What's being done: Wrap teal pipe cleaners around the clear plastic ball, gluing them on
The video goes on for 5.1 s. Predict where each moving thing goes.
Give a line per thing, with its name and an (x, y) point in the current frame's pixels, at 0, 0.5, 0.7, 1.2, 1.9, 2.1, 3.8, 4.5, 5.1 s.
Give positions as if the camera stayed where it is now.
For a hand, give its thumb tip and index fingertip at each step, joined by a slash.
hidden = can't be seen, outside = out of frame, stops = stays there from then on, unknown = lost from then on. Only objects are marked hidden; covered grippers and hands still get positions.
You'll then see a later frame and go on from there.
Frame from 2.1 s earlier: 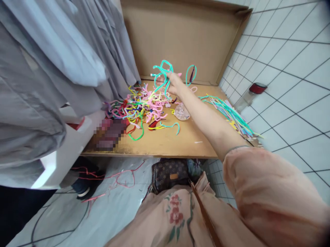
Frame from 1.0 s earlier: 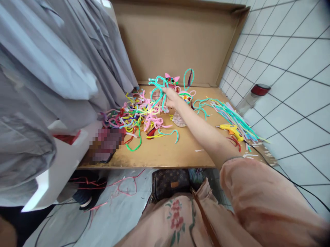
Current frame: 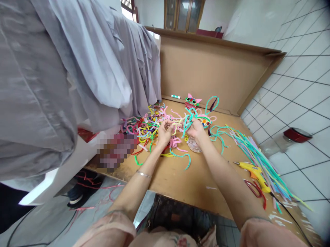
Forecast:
bunch of teal pipe cleaners: (190, 121) (195, 128) (193, 147) (193, 160) (203, 157) (205, 158) (224, 151) (222, 150) (221, 149)
left hand: (175, 125)/(170, 124) (157, 116)/(160, 125) (163, 120)/(161, 127) (174, 125)/(170, 128) (175, 127)/(171, 132) (179, 130)/(176, 133) (164, 125)/(167, 118) (186, 141)/(191, 138) (188, 133)/(192, 133)
right hand: (186, 116)/(190, 117) (189, 123)/(192, 127) (190, 138)/(194, 139) (191, 158)/(194, 162) (200, 154)/(203, 160) (201, 156)/(204, 162) (228, 148)/(223, 149) (228, 146)/(225, 153) (222, 146)/(221, 150)

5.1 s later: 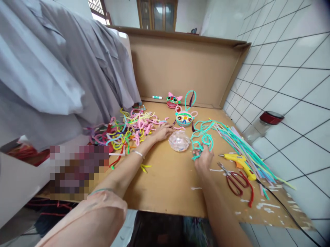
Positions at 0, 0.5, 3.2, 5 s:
tangled pile of multicolored pipe cleaners: (129, 128) (126, 128) (120, 127) (120, 125)
red and yellow pipe cleaner bundle: (145, 167) (145, 167) (145, 167) (136, 133)
left hand: (171, 133)/(175, 132) (151, 128)/(153, 128) (141, 135)/(143, 132) (150, 115)/(147, 121)
right hand: (203, 140)/(203, 145) (203, 138)/(202, 145) (196, 142)/(199, 146) (192, 141)/(197, 146)

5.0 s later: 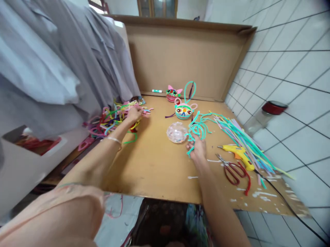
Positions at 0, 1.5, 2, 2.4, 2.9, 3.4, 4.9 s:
bunch of teal pipe cleaners: (196, 132) (165, 147) (171, 146) (170, 149) (170, 150) (166, 153) (175, 151)
long teal pipe cleaner: hidden (153, 135) (145, 144) (165, 139) (152, 145) (150, 144) (141, 150)
left hand: (149, 107)/(147, 113) (140, 115)/(140, 118) (144, 122)/(143, 122) (165, 140)/(167, 141) (152, 122)/(151, 126) (150, 121)/(151, 122) (134, 117)/(134, 122)
right hand: (191, 132)/(196, 138) (159, 146)/(167, 149) (166, 145)/(173, 150) (162, 145)/(170, 149) (167, 142)/(171, 148) (161, 147)/(164, 153) (173, 136)/(173, 146)

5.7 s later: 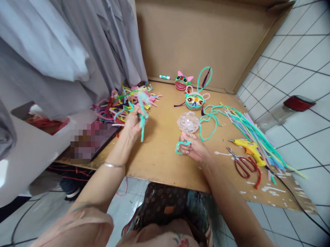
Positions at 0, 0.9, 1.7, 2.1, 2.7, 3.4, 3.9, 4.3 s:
bunch of teal pipe cleaners: (183, 146) (164, 128) (162, 131) (169, 133) (162, 134) (174, 117) (171, 121) (174, 126)
left hand: (142, 103)/(138, 109) (163, 108)/(163, 119) (160, 109)/(162, 122) (163, 110)/(164, 121) (138, 103)/(140, 115) (157, 115)/(156, 118) (165, 118)/(163, 120) (144, 106)/(144, 112)
right hand: (181, 131)/(183, 142) (174, 134)/(174, 138) (171, 135)/(174, 121) unknown

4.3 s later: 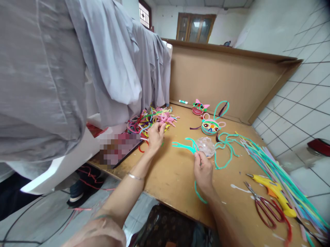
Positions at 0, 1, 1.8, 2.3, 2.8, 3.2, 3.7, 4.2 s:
bunch of teal pipe cleaners: (192, 149) (192, 151) (192, 150) (190, 150) (199, 148) (209, 149) (201, 154) (198, 154)
long teal pipe cleaner: hidden hidden hidden hidden (170, 114) (191, 132) (193, 138) (194, 139)
left hand: (167, 126)/(167, 132) (193, 149)/(188, 152) (189, 144)/(187, 143) (187, 143)/(183, 142) (167, 123)/(163, 121) (188, 142)/(184, 135) (196, 153)/(193, 150) (193, 152)/(194, 152)
right hand: (195, 153)/(191, 158) (197, 154)/(192, 150) (199, 152)/(194, 154) (195, 152)/(191, 152) (208, 149)/(202, 147) (202, 150)/(204, 151) (196, 152)/(195, 155) (195, 153)/(195, 154)

